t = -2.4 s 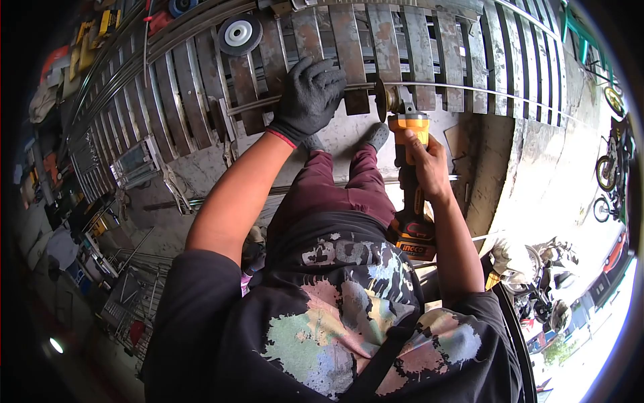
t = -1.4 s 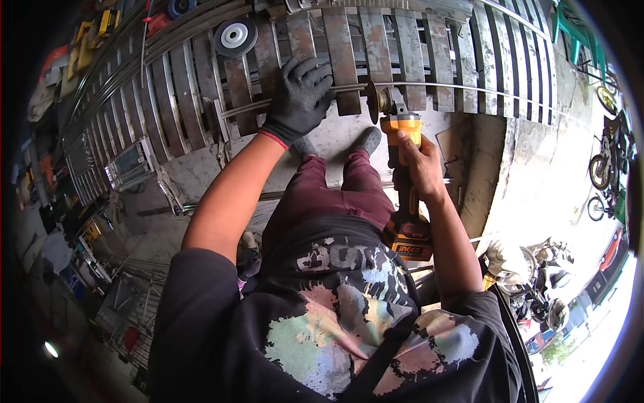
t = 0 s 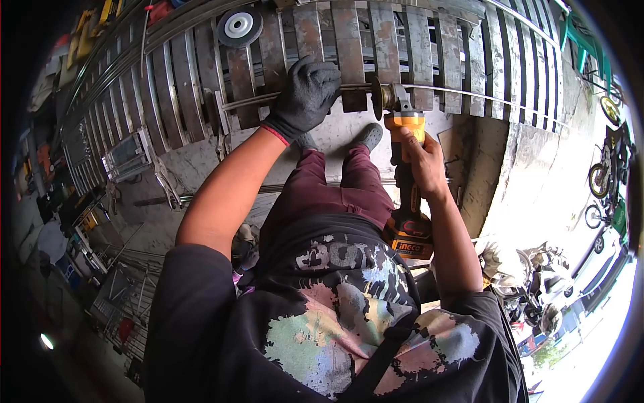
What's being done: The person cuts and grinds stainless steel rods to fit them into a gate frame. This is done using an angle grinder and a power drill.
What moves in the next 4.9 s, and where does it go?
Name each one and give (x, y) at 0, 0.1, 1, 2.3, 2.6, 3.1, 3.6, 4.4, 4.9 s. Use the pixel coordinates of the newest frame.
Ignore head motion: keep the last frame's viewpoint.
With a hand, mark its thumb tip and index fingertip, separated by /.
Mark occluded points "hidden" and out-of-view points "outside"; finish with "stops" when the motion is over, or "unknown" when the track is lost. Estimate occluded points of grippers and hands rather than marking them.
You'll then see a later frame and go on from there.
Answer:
orange cordless angle grinder: (406, 162) (407, 161) (415, 165) (528, 242) (520, 217) (451, 168) (411, 183) (379, 206) (404, 203)
long thin steel rod: (443, 90) (442, 90) (449, 86) (511, 86) (456, 53) stops
short steel rod piece: (297, 92) (296, 91) (295, 90) (335, 28) (267, 60) (145, 202) (128, 161) (129, 154) (120, 167)
left hand: (332, 94)/(342, 81) (333, 94)/(341, 82) (338, 90)/(339, 78) (379, 36)/(374, 34) (316, 67)/(313, 58) (147, 199)/(148, 197) (130, 154)/(131, 154) (136, 148)/(137, 145) (122, 164)/(109, 156)
right hand: (404, 128)/(400, 144) (404, 127)/(400, 143) (418, 133)/(409, 147) (542, 245)/(531, 225) (517, 209)/(516, 205) (451, 185)/(447, 180) (398, 200)/(401, 196) (370, 225)/(374, 222) (390, 226)/(394, 219)

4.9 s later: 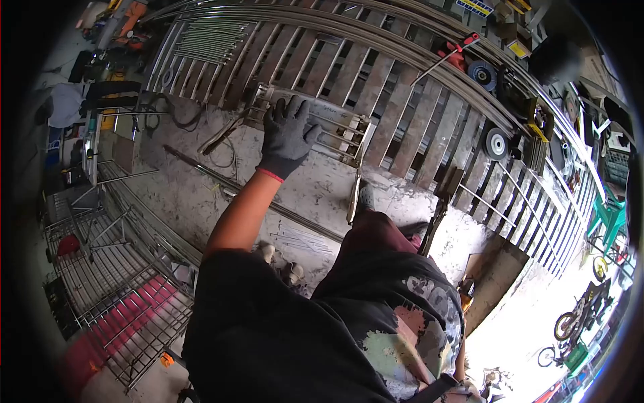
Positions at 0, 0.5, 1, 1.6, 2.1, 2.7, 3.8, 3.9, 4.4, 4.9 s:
orange cordless angle grinder: (465, 298) (467, 293) (465, 298) (470, 307) (490, 327) (487, 328) hidden hidden hidden (529, 319)
long thin steel rod: (538, 222) (538, 222) (538, 222) (538, 222) (545, 238) (533, 232) (520, 228) (519, 228) (514, 228) (524, 237)
left hand: (316, 126)/(306, 101) (321, 135)/(307, 104) (326, 114)/(310, 88) (446, 187)/(461, 179) (529, 207)/(535, 201) (502, 196)/(500, 193) (498, 208)/(494, 200) (490, 208)/(485, 201) (485, 212)/(479, 196) (524, 252)/(530, 237)
right hand: (449, 311)/(450, 307) (455, 306)/(455, 305) (455, 308)/(454, 310) (460, 311)/(462, 313) (484, 328)/(484, 330) (480, 332)/(477, 331) (490, 319)/(486, 319) (490, 319)/(485, 319) (491, 317)/(485, 315) (541, 321)/(534, 309)

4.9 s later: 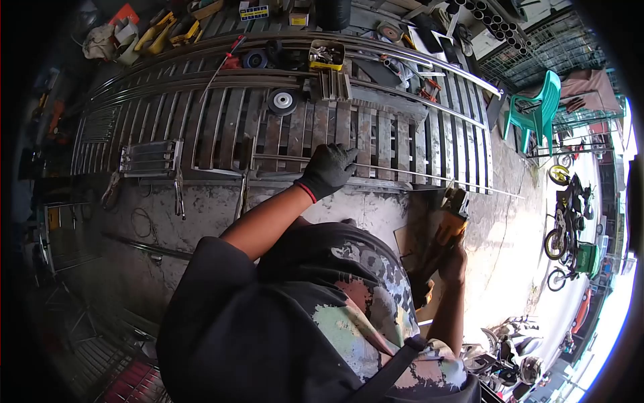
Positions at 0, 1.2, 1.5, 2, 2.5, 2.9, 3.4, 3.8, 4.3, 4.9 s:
orange cordless angle grinder: (443, 242) (448, 262) (451, 260) (444, 255) (413, 235) (388, 219) (375, 205) (374, 203) stops
left hand: (355, 169)/(354, 152) (341, 156)/(335, 154) (340, 155)/(337, 152) (336, 154)/(333, 149) (338, 152)/(336, 148) (341, 153)/(335, 145) (339, 153)/(333, 148) stops
right hand: (462, 235)/(443, 229) (467, 255)/(446, 245) (471, 256)/(446, 245) (458, 246)/(437, 243) (422, 213)/(413, 228) (394, 199)/(386, 213) (376, 186)/(372, 204) (373, 185)/(371, 202) stops

